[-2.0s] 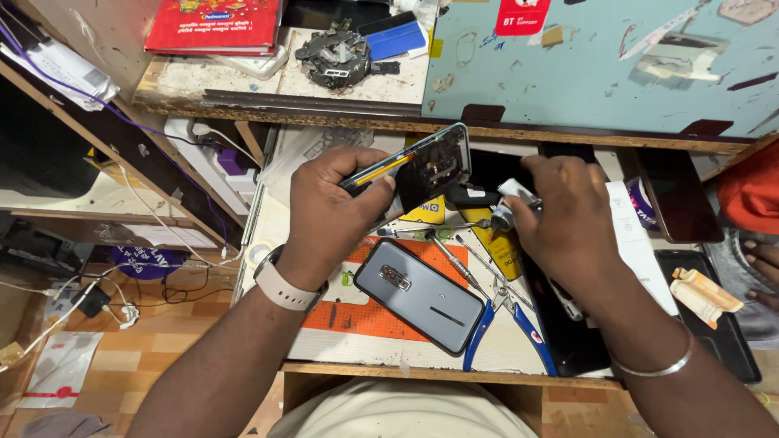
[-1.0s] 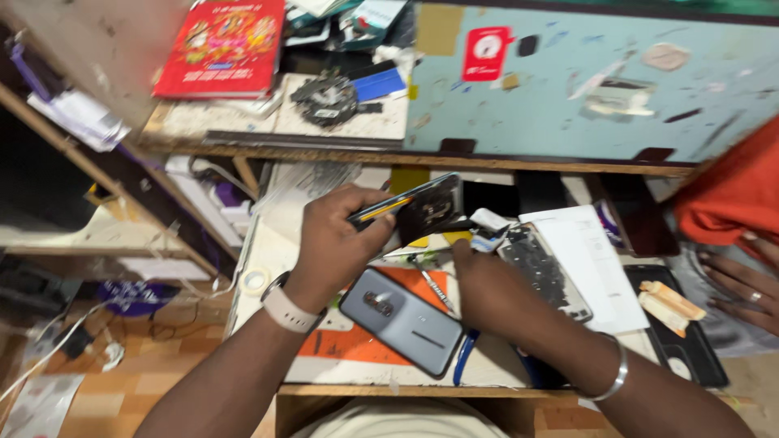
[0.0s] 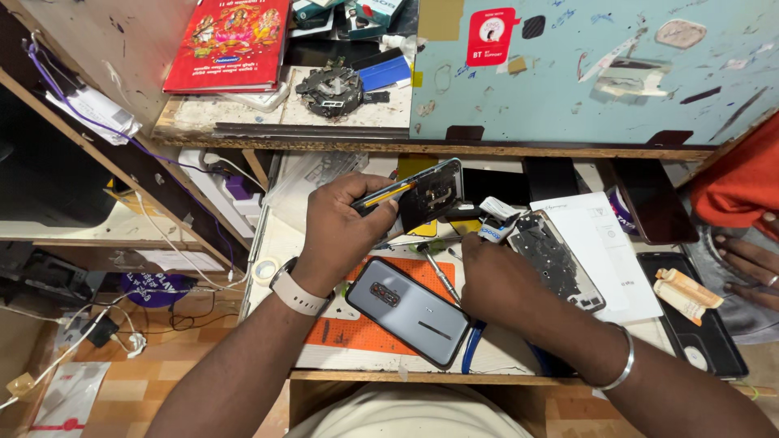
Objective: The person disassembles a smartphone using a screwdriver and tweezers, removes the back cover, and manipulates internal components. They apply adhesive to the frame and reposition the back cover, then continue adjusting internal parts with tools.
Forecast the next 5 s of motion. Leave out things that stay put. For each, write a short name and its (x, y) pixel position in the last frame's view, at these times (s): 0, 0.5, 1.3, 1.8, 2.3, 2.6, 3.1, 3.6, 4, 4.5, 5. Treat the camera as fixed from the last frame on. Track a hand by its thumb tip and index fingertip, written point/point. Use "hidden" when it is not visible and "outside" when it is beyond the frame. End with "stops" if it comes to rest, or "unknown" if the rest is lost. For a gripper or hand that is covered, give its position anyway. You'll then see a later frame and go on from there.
opened smartphone with blue frame: (414, 197) (415, 197) (432, 194) (434, 204) (435, 205) (433, 204) stops
metal tweezers: hidden hidden (507, 218) (524, 183) (521, 194) (522, 194) (520, 195) (517, 196) (528, 187) (528, 194) (523, 197)
left hand: (392, 204)/(395, 186) (389, 203)/(391, 185) (409, 199)/(414, 183) (411, 213)/(415, 196) (412, 214)/(416, 196) (410, 212)/(414, 195) (410, 212)/(414, 196) (410, 209)/(414, 192) stops
right hand: (482, 287)/(476, 256) (471, 275)/(463, 235) (517, 209)/(504, 208) (557, 194)/(560, 180) (546, 208)/(548, 192) (553, 204)/(557, 188) (550, 207)/(552, 190) (540, 207)/(542, 195) (557, 197)/(559, 183) (552, 206)/(556, 193) (544, 210)/(547, 196)

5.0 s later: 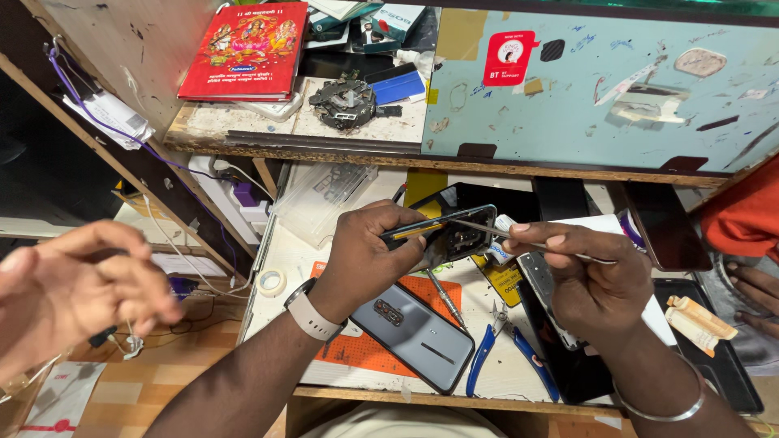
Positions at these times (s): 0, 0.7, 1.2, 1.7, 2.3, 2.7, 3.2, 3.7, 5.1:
opened smartphone with blue frame: (444, 234) (446, 234) (446, 232) (438, 224) (400, 243) (383, 228) (441, 228) (467, 231) (452, 230)
crumpled adhesive tube: (500, 240) (500, 240) (500, 240) (513, 243) (244, 401) outside hidden hidden hidden
metal tweezers: (536, 245) (534, 247) (573, 237) hidden hidden hidden (548, 196) hidden hidden
left hand: (420, 240)/(426, 222) (422, 242)/(425, 226) (420, 240)/(425, 224) (418, 224)/(415, 202) (135, 411)/(230, 326) (355, 231)/(356, 211) (401, 246)/(407, 217) (428, 251)/(456, 210) (432, 241)/(421, 228)
right hand: (555, 255)/(559, 243) (552, 261)/(553, 248) (592, 247)/(594, 233) (512, 246)/(528, 233) (267, 376)/(278, 338) outside/(49, 427) (484, 247)/(511, 155) (493, 234)/(499, 207) (485, 233)/(500, 214)

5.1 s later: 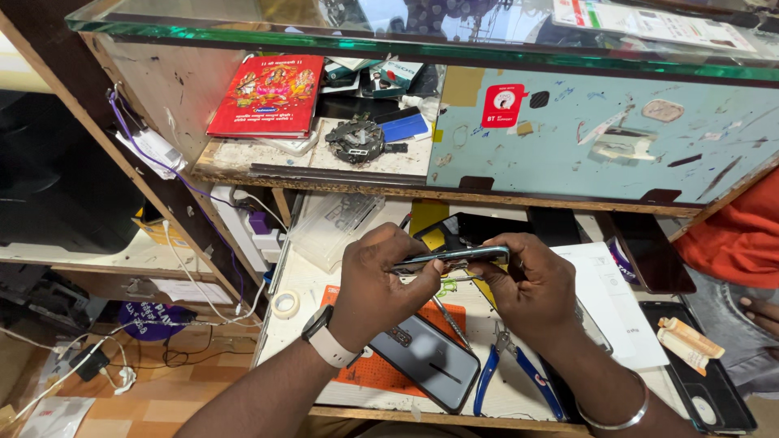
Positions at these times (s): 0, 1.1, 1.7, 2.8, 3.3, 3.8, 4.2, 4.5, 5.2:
left hand: (435, 267)/(426, 257) (427, 272)/(446, 248) (430, 272)/(445, 249) (438, 269)/(434, 246) (430, 265)/(428, 253) (432, 259)/(432, 250) (423, 262)/(426, 253) (424, 260)/(432, 247) (423, 262)/(430, 249)
right hand: (476, 262)/(487, 247) (473, 263)/(487, 245) (472, 264)/(486, 244) (470, 263)/(484, 244) (465, 263)/(475, 250) stops

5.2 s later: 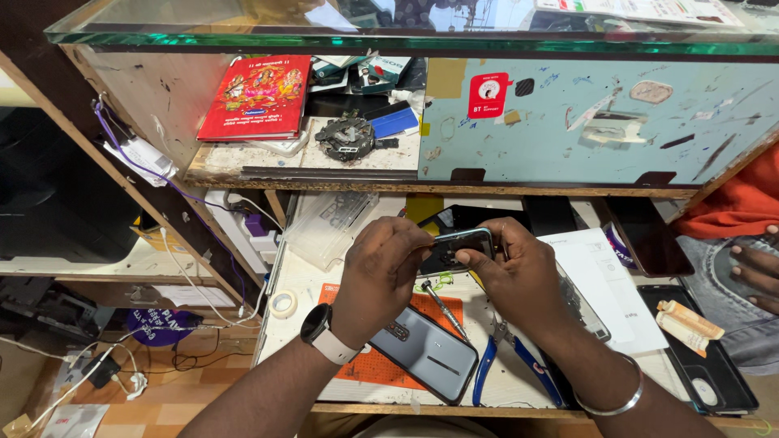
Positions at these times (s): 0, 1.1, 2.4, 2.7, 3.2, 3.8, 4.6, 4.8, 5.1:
opened smartphone with blue frame: (443, 252) (440, 252) (411, 232) (415, 232) (415, 234) (413, 235) (412, 248) (399, 248) (402, 248)
left hand: (422, 253)/(428, 239) (421, 251)/(419, 239) (437, 261)/(380, 191) (441, 262)/(382, 191) (441, 263)/(381, 194) (438, 265)/(381, 193) (412, 237)/(424, 219) (381, 226)/(431, 217) (374, 228)/(441, 217)
right hand: (461, 255)/(470, 240) (460, 254)/(469, 238) (444, 256)/(447, 228) (447, 256)/(450, 231) (446, 257)/(449, 233) (445, 260)/(447, 235) (448, 260)/(452, 236) stops

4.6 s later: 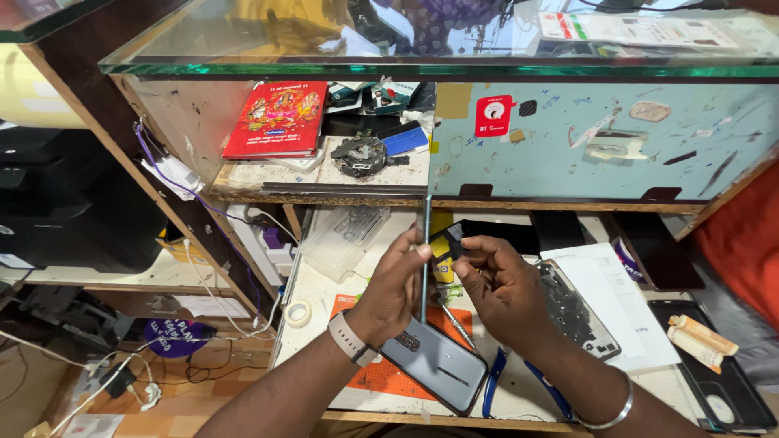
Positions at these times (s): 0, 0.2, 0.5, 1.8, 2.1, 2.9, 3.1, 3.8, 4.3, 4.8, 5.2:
opened smartphone with blue frame: (426, 258) (414, 258) (417, 257) (419, 263) (419, 264) (422, 267) (443, 262) (438, 250) stops
metal tweezers: hidden hidden hidden hidden hidden hidden (496, 250) (496, 268) stops
left hand: (425, 248)/(437, 231) (396, 237)/(444, 229) (391, 238)/(453, 229) (392, 245)/(460, 238) (395, 247)/(461, 242) (403, 239)/(442, 228) (452, 276)/(432, 217) (463, 290)/(410, 208) stops
right hand: (460, 270)/(463, 247) (461, 271)/(467, 246) (462, 271)/(468, 245) (474, 261)/(465, 257) (473, 262)/(465, 256) (468, 259)/(474, 245) (475, 246)/(469, 245) (469, 258)/(465, 257) stops

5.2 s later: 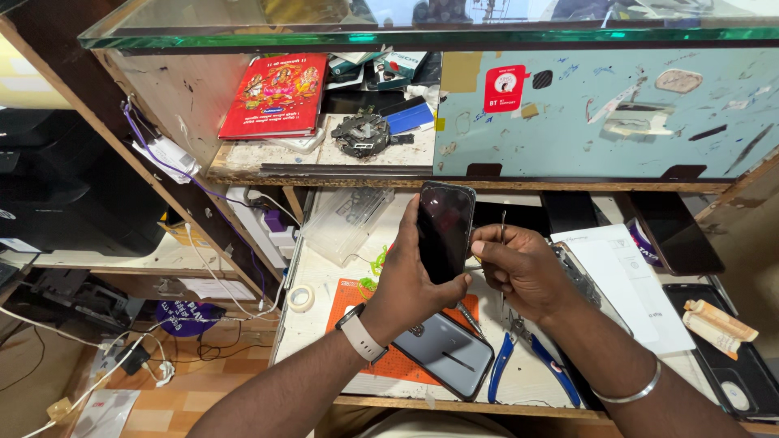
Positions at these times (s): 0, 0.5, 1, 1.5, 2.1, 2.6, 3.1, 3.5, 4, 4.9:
opened smartphone with blue frame: (444, 238) (408, 221) (399, 215) (398, 214) (405, 220) (405, 216) (407, 217) (402, 216) (381, 215) (338, 227)
metal tweezers: (502, 257) (486, 251) hidden hidden hidden hidden hidden hidden hidden hidden
left hand: (466, 279)/(413, 193) (428, 244)/(403, 190) (424, 243)/(387, 184) (428, 240)/(387, 180) (433, 246)/(386, 185) (431, 246)/(385, 184) (433, 246)/(386, 186) (432, 243)/(385, 181) (407, 244)/(365, 182) (365, 256)/(323, 191)
right hand: (476, 247)/(472, 243) (483, 258)/(478, 231) (443, 368)/(448, 339) (457, 352)/(449, 342) (455, 351)/(454, 344) (449, 349)/(448, 339) (452, 348)/(451, 343) (472, 305)/(473, 303) (424, 385)/(452, 354) (389, 412)/(420, 382)

